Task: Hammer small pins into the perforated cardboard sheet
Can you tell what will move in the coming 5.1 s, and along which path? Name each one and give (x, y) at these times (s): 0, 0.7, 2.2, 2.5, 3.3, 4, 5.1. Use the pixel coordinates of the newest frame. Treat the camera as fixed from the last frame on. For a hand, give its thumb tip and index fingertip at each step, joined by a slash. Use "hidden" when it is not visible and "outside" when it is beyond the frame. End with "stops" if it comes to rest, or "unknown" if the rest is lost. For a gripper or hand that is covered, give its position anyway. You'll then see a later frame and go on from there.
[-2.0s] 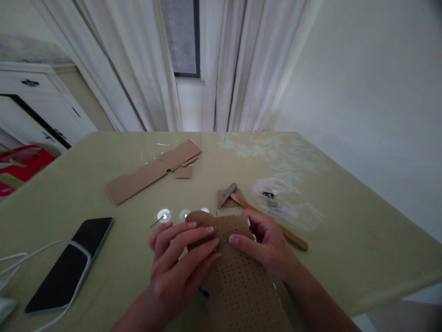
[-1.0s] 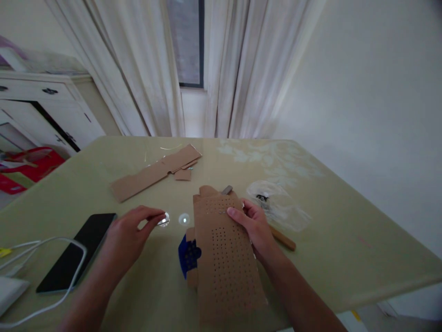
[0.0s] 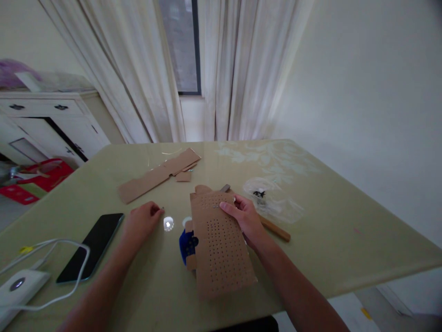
perforated cardboard sheet: (219, 240) (218, 240) (218, 255) (216, 249) (214, 254) (220, 247) (214, 248)
small metal nail: hidden hidden (213, 228) (212, 217) (206, 224) (151, 208) hidden
left hand: (162, 210)/(159, 214) (162, 207)/(158, 209) (193, 219)/(192, 206) (172, 222)/(181, 209) (195, 228)/(203, 229) (164, 199)/(164, 201) (187, 211)/(190, 212)
right hand: (221, 204)/(219, 201) (222, 205)/(220, 201) (217, 222)/(218, 219) (220, 211)/(221, 213) (215, 219)/(218, 223) (226, 203)/(228, 210) (222, 214)/(220, 212)

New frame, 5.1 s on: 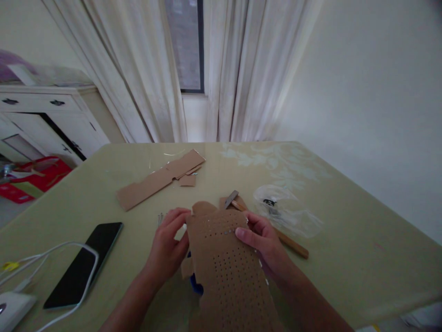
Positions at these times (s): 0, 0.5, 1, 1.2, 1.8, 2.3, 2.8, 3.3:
perforated cardboard sheet: (227, 269) (225, 293) (229, 295) (227, 285) (225, 285) (220, 282) (222, 278) (222, 277)
small metal nail: hidden hidden (227, 263) (228, 252) (217, 243) (178, 246) (155, 221) (157, 220)
right hand: (236, 230)/(232, 226) (236, 254)/(231, 242) (227, 258)/(230, 250) (232, 245)/(232, 239) (227, 242)/(230, 243) (226, 238)/(231, 244) (232, 230)/(237, 239) (232, 229)/(236, 237)

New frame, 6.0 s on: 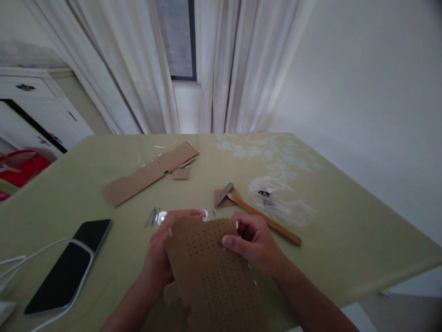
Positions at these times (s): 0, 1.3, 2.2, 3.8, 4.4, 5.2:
perforated cardboard sheet: (215, 281) (203, 275) (207, 272) (208, 281) (206, 278) (208, 283)
small metal nail: hidden (162, 215) (150, 213) hidden hidden hidden
small metal nail: hidden hidden hidden (225, 245) (215, 238) (212, 245)
left hand: (185, 221)/(187, 215) (160, 213)/(161, 212) (146, 212)/(148, 215) unknown
right hand: (222, 242)/(231, 242) (220, 235)/(224, 240) (225, 228)/(226, 233) (229, 243)/(233, 240) (219, 241)/(224, 240) (218, 251)/(227, 250)

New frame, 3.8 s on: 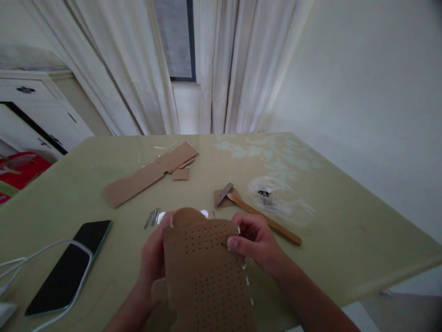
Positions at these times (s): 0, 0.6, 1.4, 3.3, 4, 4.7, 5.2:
perforated cardboard sheet: (207, 281) (206, 278) (208, 282) (207, 271) (210, 297) (205, 285) (208, 266)
small metal nail: (224, 245) (214, 238) (211, 245) hidden hidden hidden hidden
small metal nail: hidden hidden hidden hidden hidden (226, 247) (221, 235)
right hand: (228, 243)/(233, 240) (219, 241)/(224, 240) (217, 251)/(226, 250) (231, 227)/(234, 232) (236, 253)/(234, 253) (228, 242)/(233, 244) (224, 233)/(230, 232)

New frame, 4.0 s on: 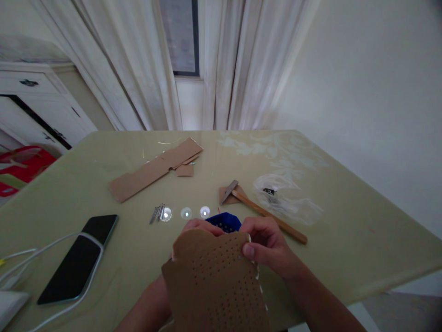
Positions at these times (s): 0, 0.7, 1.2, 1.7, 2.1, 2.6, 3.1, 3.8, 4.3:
perforated cardboard sheet: (218, 293) (212, 282) (214, 262) (213, 277) (227, 261) (228, 245) (232, 241) (233, 239) (234, 244)
small metal nail: hidden (234, 245) (229, 233) (225, 243) (145, 196) (148, 200) (153, 206) hidden hidden
left hand: (211, 249)/(218, 239) (200, 227)/(207, 221) (198, 235)/(204, 226) (214, 243)/(223, 246) (144, 196)/(144, 195) (151, 200)/(152, 197) (151, 202)/(153, 202) (187, 200)/(194, 196) (205, 215)/(208, 202)
right hand: (245, 251)/(242, 251) (236, 240)/(241, 242) (232, 231)/(237, 230) (226, 242)/(231, 244) (244, 211)/(244, 211) (233, 206)/(236, 198) (229, 207)/(230, 197) (235, 201)/(235, 202) (235, 207)/(231, 201)

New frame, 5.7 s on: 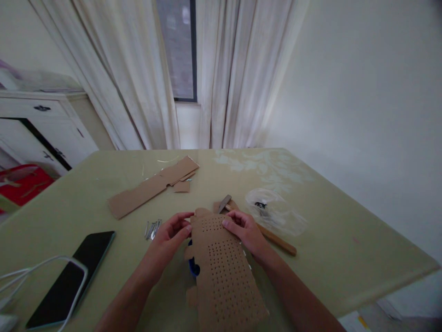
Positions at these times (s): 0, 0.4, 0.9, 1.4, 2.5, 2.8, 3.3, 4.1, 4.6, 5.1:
wooden-handled hammer: (260, 229) (260, 229) (260, 229) (260, 229) (260, 229) (260, 229) (260, 229) (260, 229) (256, 227) (235, 248)
small metal nail: hidden hidden (150, 228) (148, 229) (190, 224) (199, 229) (200, 230) (200, 230) (202, 229) (204, 229)
left hand: (193, 224)/(194, 216) (192, 225)/(192, 216) (147, 222)/(143, 229) (146, 225)/(144, 232) (184, 223)/(184, 223) (192, 229)/(194, 230) (195, 231)/(197, 232) (195, 232)/(199, 233) (198, 231)/(201, 232) (201, 230)/(205, 231)
right hand: (221, 222)/(224, 224) (221, 222)/(222, 228) (236, 207)/(235, 212) (236, 216)/(237, 213) (237, 218)/(237, 213) (237, 218)/(237, 213) (236, 219)/(237, 213) (237, 218)/(237, 214) (240, 217)/(239, 216) (236, 215)/(245, 225)

